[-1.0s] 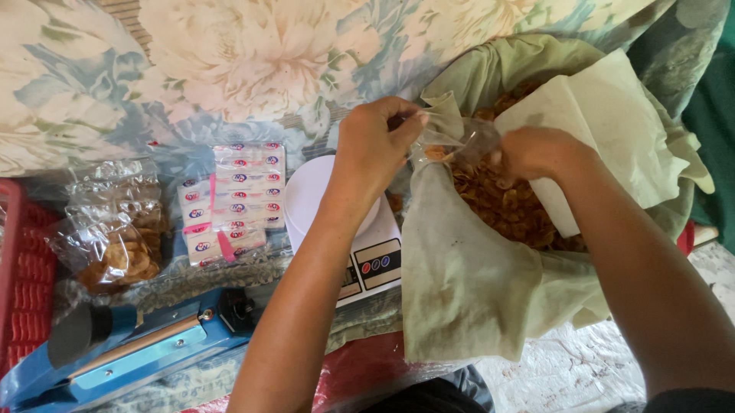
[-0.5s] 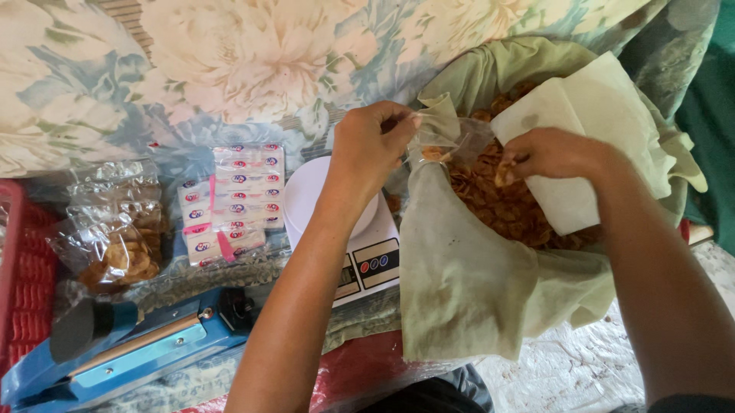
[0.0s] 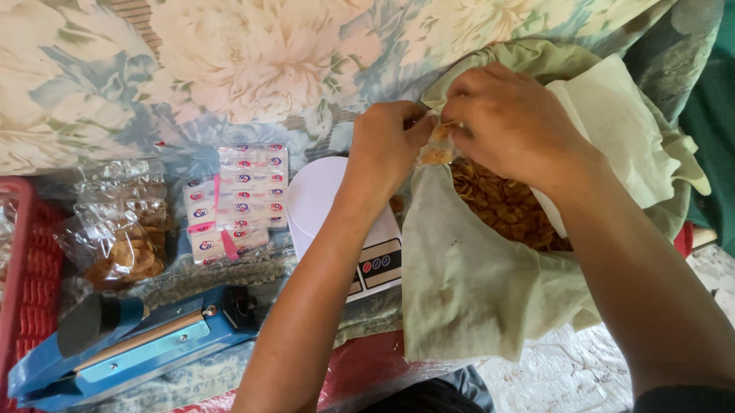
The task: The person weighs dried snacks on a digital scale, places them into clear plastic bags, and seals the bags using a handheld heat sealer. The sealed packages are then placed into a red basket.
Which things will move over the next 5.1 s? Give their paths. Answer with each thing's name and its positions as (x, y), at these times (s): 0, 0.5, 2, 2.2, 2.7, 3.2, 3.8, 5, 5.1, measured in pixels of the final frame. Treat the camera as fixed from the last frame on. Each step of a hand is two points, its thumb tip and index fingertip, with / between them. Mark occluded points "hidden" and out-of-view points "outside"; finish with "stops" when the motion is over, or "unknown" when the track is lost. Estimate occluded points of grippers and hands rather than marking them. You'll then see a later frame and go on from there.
small clear plastic bag: (438, 145) (450, 146) (444, 138) (437, 142) (455, 139) (471, 133) (477, 141) (469, 145) (464, 147)
pinch of golden-brown chips: (442, 130) (466, 111) (460, 113) hidden hidden hidden hidden hidden hidden
left hand: (429, 117)/(425, 114) (435, 119)/(429, 117) (432, 116)/(427, 118) (433, 116)/(430, 117) (432, 118)/(422, 108) (446, 115)/(442, 121) (450, 121)/(445, 128) (454, 114)/(451, 117) (457, 115)/(453, 115)
right hand: (453, 137)/(450, 115) (478, 112)/(480, 97) (473, 125)/(469, 113) (447, 134)/(451, 127) (460, 123)/(454, 111) (512, 182)/(502, 175) (503, 168)/(505, 160) (484, 129)/(470, 113) (484, 126)/(476, 114)

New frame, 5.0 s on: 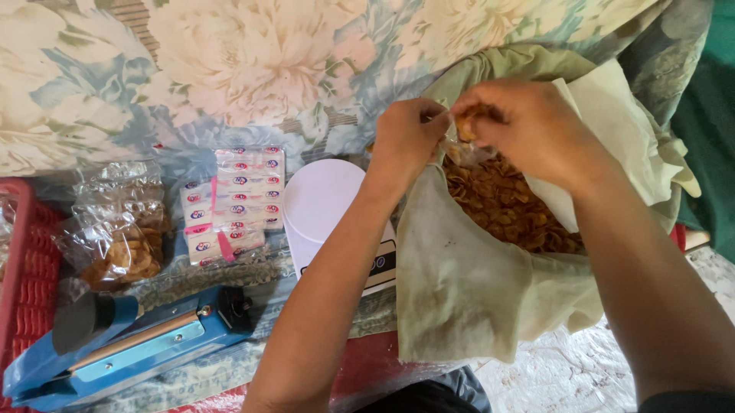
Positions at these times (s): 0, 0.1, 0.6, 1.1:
right hand: (477, 129)/(463, 113) (477, 126)/(469, 114) (503, 91)/(504, 87) (496, 185)/(479, 166)

